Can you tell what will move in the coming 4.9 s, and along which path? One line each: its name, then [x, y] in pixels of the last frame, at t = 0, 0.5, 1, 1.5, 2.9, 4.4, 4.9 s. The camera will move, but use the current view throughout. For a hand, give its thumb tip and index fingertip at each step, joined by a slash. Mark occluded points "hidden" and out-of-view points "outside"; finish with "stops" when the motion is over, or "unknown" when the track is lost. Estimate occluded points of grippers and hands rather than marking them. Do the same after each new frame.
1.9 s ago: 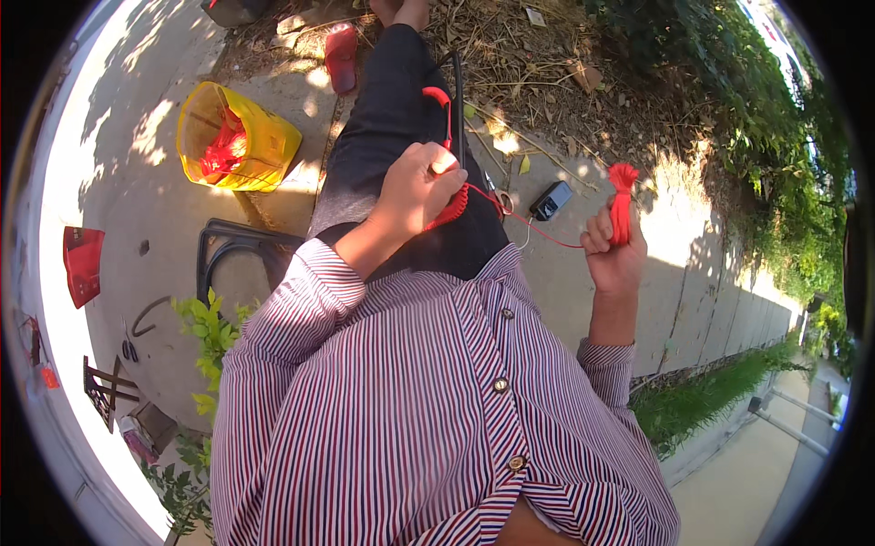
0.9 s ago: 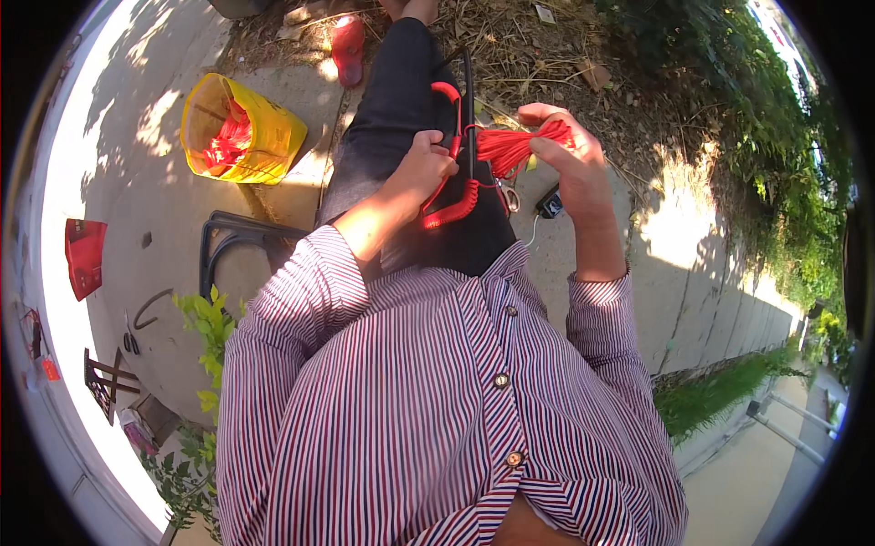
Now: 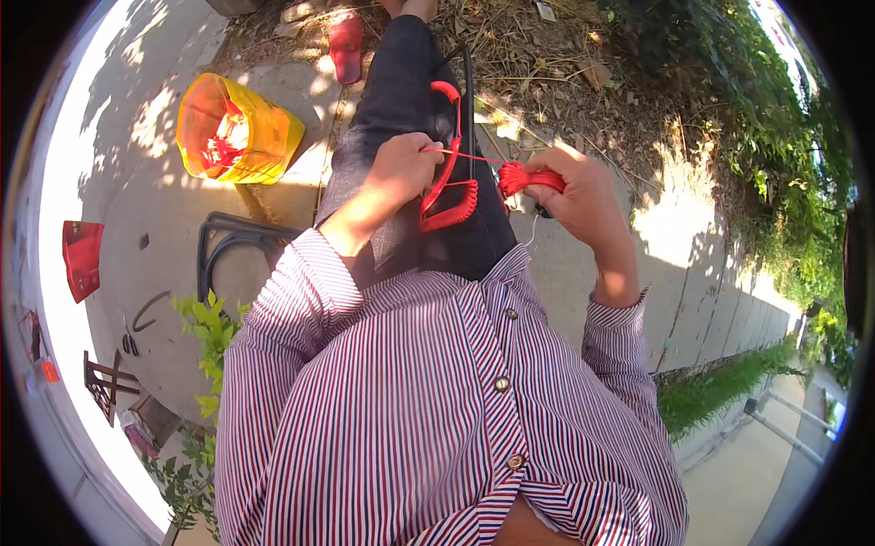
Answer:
bundle of red cord: [530, 179] [483, 158] [686, 263] [485, 165] [523, 149] [504, 154] [758, 248]
left hand: [442, 147]/[438, 156] [462, 137]/[468, 161] [462, 173]/[463, 185] [493, 168]/[503, 139] [465, 165]/[457, 143] [467, 121]/[466, 147] [464, 163]/[462, 171]
right hand: [531, 190]/[536, 169] [498, 163]/[503, 141] [728, 234]/[699, 215] [541, 174]/[505, 153] [536, 152]/[531, 141] [487, 168]/[494, 138] [752, 260]/[742, 247]

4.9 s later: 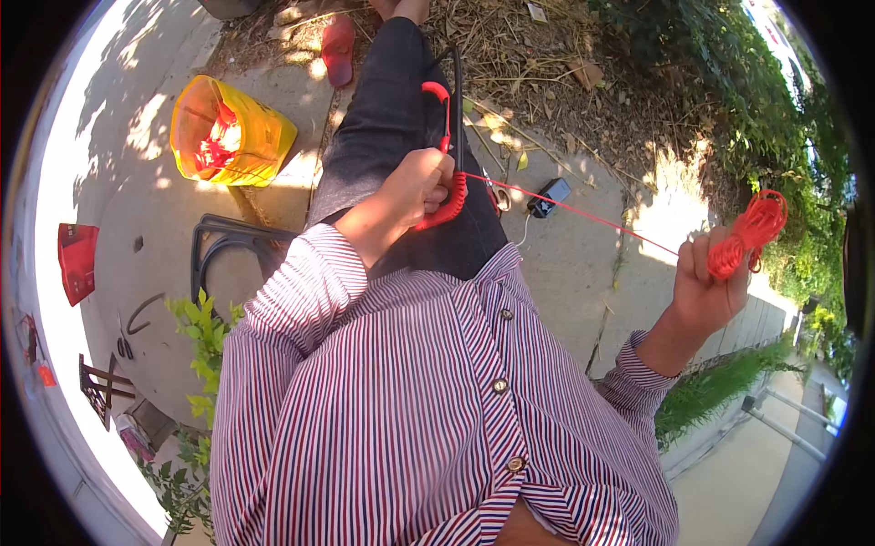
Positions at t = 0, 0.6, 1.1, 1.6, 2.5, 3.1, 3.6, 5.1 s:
bundle of red cord: [748, 235] [447, 145] [520, 153] [728, 295] [481, 141] [720, 225] [411, 128] [512, 178]
left hand: [451, 162]/[448, 170] [437, 143]/[453, 121] [445, 164]/[438, 138] [462, 164]/[460, 140] [457, 120]/[453, 140] [449, 161]/[449, 165] [420, 130]/[430, 107] [434, 142]/[426, 151]
right hand: [743, 247]/[732, 235] [523, 149]/[506, 145] [527, 148]/[536, 145] [778, 297]/[716, 243] [487, 149]/[491, 121] [738, 226]/[718, 193] [508, 147]/[491, 144] [523, 183]/[508, 163]

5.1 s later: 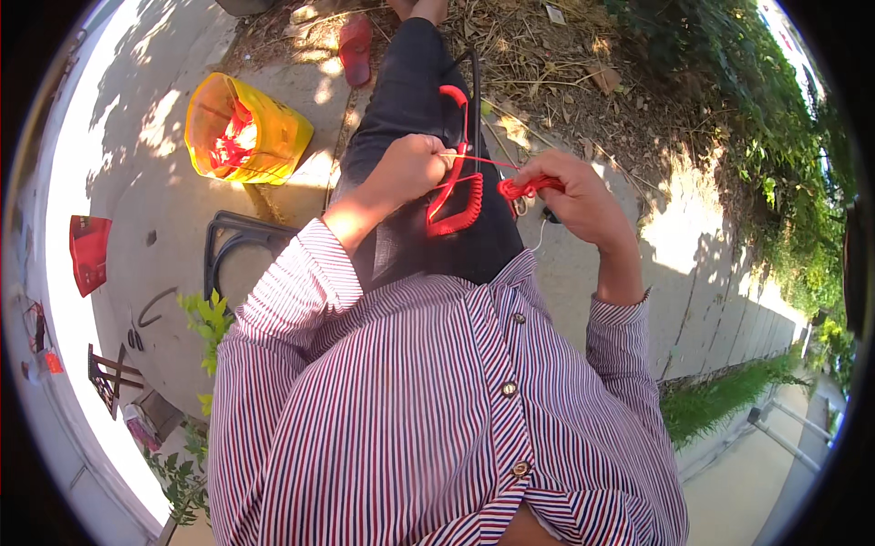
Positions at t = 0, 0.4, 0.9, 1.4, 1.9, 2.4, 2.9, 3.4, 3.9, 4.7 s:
bundle of red cord: [529, 186] [471, 158] [750, 259] [501, 177] [485, 168] [638, 241] [523, 185] [491, 146] [679, 233] [498, 211]
left hand: [451, 146]/[443, 155] [451, 131]/[450, 153] [469, 162]/[473, 176] [503, 177]/[518, 159] [463, 167]/[467, 151] [465, 166]/[465, 144] [452, 144]/[440, 150] [476, 126]/[471, 149] [467, 158]/[472, 169] [477, 150]/[474, 166]
right hand: [540, 192]/[526, 171] [489, 173]/[497, 151] [756, 253]/[727, 253] [538, 186]/[502, 192] [484, 182]/[485, 172] [689, 256]/[657, 208] [528, 190]/[526, 175] [500, 156]/[508, 129] [702, 215]/[672, 206] [479, 205]/[480, 212]

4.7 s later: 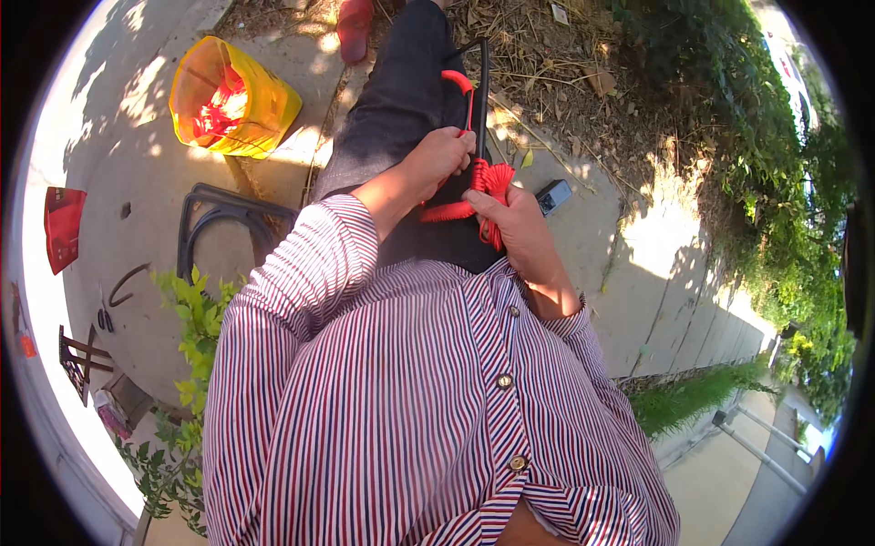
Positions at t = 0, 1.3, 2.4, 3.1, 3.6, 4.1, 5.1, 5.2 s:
bundle of red cord: [494, 198] [530, 210] [652, 263] [563, 245] [574, 253] [496, 196] [682, 246] [635, 238]
black metal frame partly wrapped in red cord: [481, 132] [488, 130] [480, 138] [490, 145] [485, 145] [485, 144] [480, 140] [498, 146]
left hand: [475, 135]/[471, 151] [520, 204]/[535, 169] [471, 170]/[475, 150] [476, 186]/[475, 152] [475, 186]/[482, 159] [470, 165]/[458, 172] [475, 168]/[468, 169] [503, 190]/[495, 173]
right hand: [476, 191]/[475, 198] [548, 179]/[511, 198] [685, 260]/[674, 250] [535, 239]/[536, 232] [540, 263]/[549, 245] [500, 202]/[499, 186] [683, 254]/[668, 256] [638, 242]/[619, 249]

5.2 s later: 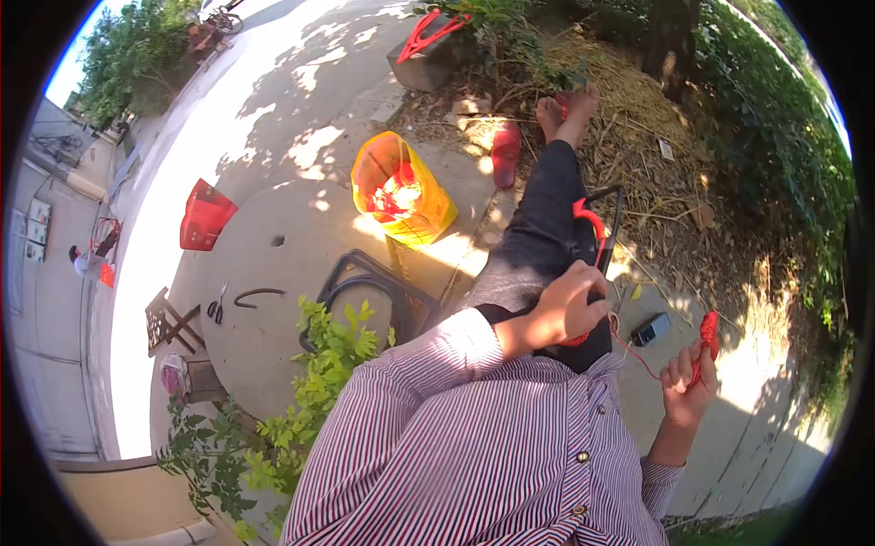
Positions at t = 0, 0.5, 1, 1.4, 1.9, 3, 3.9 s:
bundle of red cord: [707, 343] [595, 254] [576, 293] [595, 290] [713, 381] [610, 276] [621, 314]
left hand: [605, 303]/[600, 289] [584, 258]/[595, 250] [562, 298]/[564, 283] [573, 287]/[579, 272] [580, 287]/[588, 277] [597, 260]/[590, 274] [619, 310]/[626, 292]
right hand: [710, 346]/[693, 354] [649, 282]/[639, 278] [589, 306]/[613, 267] [597, 302]/[606, 284] [733, 408]/[714, 358] [603, 293]/[613, 268] [638, 307]/[616, 311]

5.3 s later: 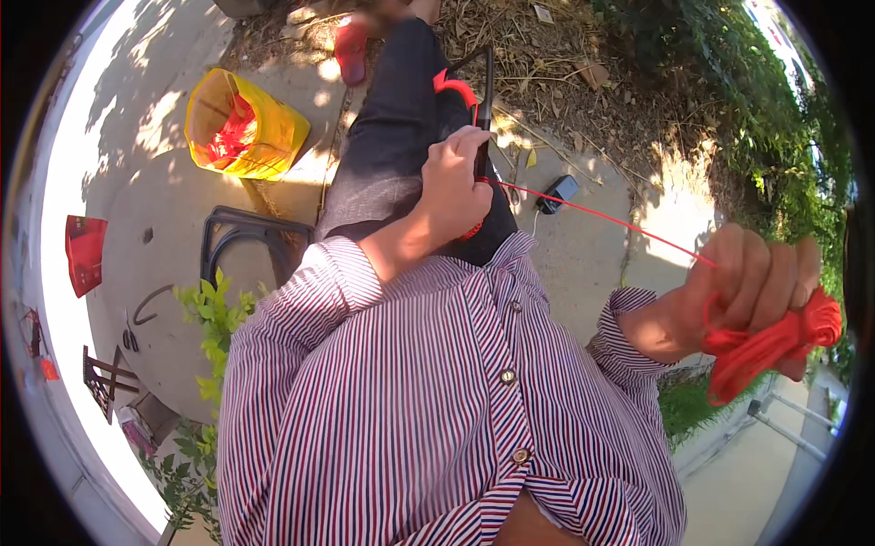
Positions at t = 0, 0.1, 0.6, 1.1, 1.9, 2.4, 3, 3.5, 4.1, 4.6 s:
bundle of red cord: [772, 341] [731, 257] [443, 163] [724, 215] [449, 152] [498, 162] [742, 325] [482, 187] [721, 173] [640, 198]
left hand: [464, 177]/[462, 153] [484, 162]/[484, 144] [438, 138]/[428, 151] [465, 153]/[464, 174] [440, 146]/[459, 129] [451, 164]/[453, 146] [468, 170]/[468, 148] [453, 170]/[438, 180] [463, 137]/[463, 150] [483, 167]/[477, 148]
right hand: [791, 387]/[792, 300] [720, 288]/[728, 227] [472, 177]/[475, 150] [733, 230]/[702, 220] [542, 150]/[516, 142] [507, 155]/[511, 149] [778, 362]/[782, 300] [479, 195]/[472, 176] [730, 182]/[709, 169] [651, 205]/[629, 201]

